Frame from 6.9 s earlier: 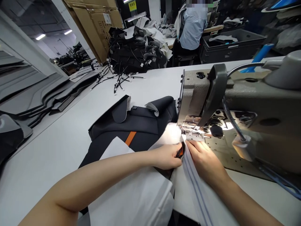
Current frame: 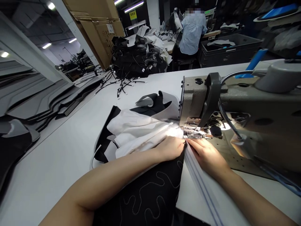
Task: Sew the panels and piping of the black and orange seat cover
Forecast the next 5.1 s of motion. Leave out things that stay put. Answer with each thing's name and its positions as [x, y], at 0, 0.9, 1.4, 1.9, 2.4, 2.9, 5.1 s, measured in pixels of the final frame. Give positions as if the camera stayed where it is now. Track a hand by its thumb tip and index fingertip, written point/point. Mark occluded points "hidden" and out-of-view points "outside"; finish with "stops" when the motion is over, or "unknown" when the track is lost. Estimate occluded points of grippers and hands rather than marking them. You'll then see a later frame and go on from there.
black, gray and orange seat cover: [141, 160] [142, 160] [141, 153] [146, 149] [148, 151] [150, 145] [116, 163]
translucent strip with blue lines: [200, 182] [207, 196] [203, 189] [201, 182] [200, 183] [197, 181] [149, 197]
left hand: [183, 145]/[183, 152] [173, 155]/[169, 152] [179, 158]/[182, 155] [186, 157]/[188, 144] [184, 149]/[182, 148] [183, 142]/[181, 142] [156, 146]/[157, 145]
right hand: [191, 146]/[186, 141] [188, 167]/[185, 172] [201, 149]/[194, 149] [191, 147]/[184, 142] [191, 144]/[189, 144] [191, 145]/[186, 139] [185, 167]/[179, 156]

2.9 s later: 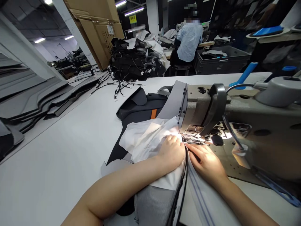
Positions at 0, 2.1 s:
black, gray and orange seat cover: [148, 151] [111, 171]
translucent strip with blue lines: [198, 191] [165, 201]
left hand: [182, 149]/[180, 148] [155, 153]/[156, 152]
right hand: [190, 152]/[185, 146] [184, 175]/[178, 164]

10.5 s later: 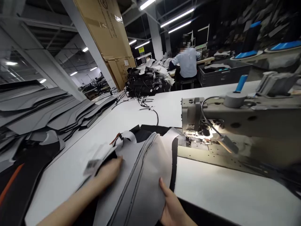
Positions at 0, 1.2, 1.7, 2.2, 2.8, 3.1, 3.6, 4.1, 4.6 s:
black, gray and orange seat cover: [136, 176] [151, 167] [153, 168] [152, 168] [153, 167] [152, 170] [158, 164] [155, 157] [155, 160]
right hand: [158, 178]/[144, 185] [173, 198]/[168, 197] [179, 194]/[177, 179] unknown

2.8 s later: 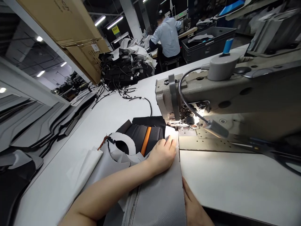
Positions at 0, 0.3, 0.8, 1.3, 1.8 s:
black, gray and orange seat cover: [136, 173] [137, 175] [141, 169] [137, 161] [139, 163]
left hand: [175, 151]/[175, 141] [174, 151]/[174, 146] [174, 142]/[176, 138] [172, 145]/[175, 133] [174, 146]/[174, 135]
right hand: [177, 202]/[163, 192] [177, 211]/[168, 196] [176, 195]/[164, 192] [179, 153]/[179, 154] [185, 138]/[182, 140]

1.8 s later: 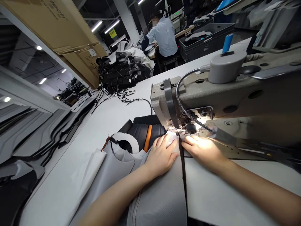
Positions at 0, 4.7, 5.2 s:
black, gray and orange seat cover: [139, 175] [138, 187] [139, 179]
white strip with black edge: [184, 173] [215, 186] [196, 188]
left hand: [176, 153]/[176, 141] [188, 171]/[187, 159] unknown
right hand: [187, 145]/[184, 146] [232, 203]/[210, 187] [199, 216]/[184, 172]

